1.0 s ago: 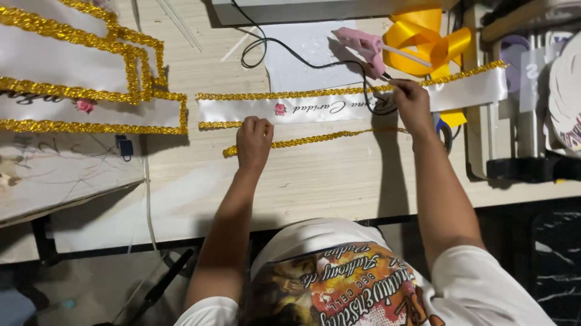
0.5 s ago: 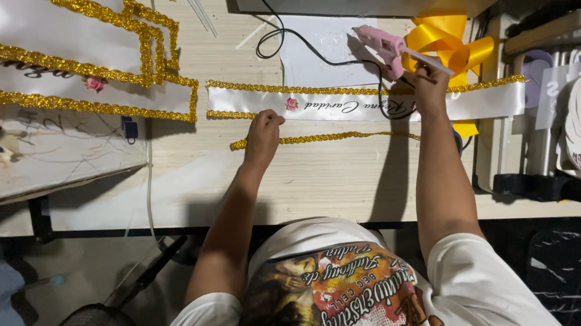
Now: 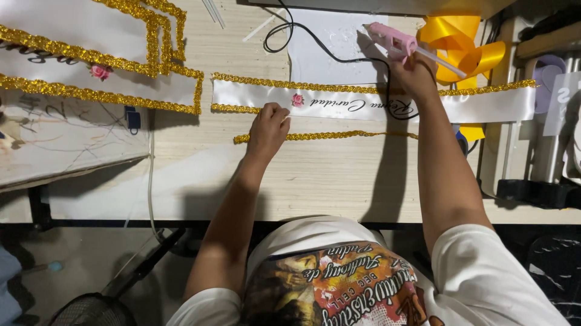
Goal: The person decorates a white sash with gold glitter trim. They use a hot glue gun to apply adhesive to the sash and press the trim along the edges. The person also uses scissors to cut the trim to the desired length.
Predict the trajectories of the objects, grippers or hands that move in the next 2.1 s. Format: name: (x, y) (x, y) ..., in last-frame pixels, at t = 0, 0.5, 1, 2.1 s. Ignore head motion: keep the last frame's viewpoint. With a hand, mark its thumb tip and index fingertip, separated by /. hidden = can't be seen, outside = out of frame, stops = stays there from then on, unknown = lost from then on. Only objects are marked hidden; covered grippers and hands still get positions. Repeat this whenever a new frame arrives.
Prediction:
pink hot glue gun: (396, 42) (362, 50) (313, 97) (307, 97)
right hand: (393, 63)/(397, 52) (371, 73)/(373, 64) (318, 107)/(320, 107) (311, 107)/(318, 106)

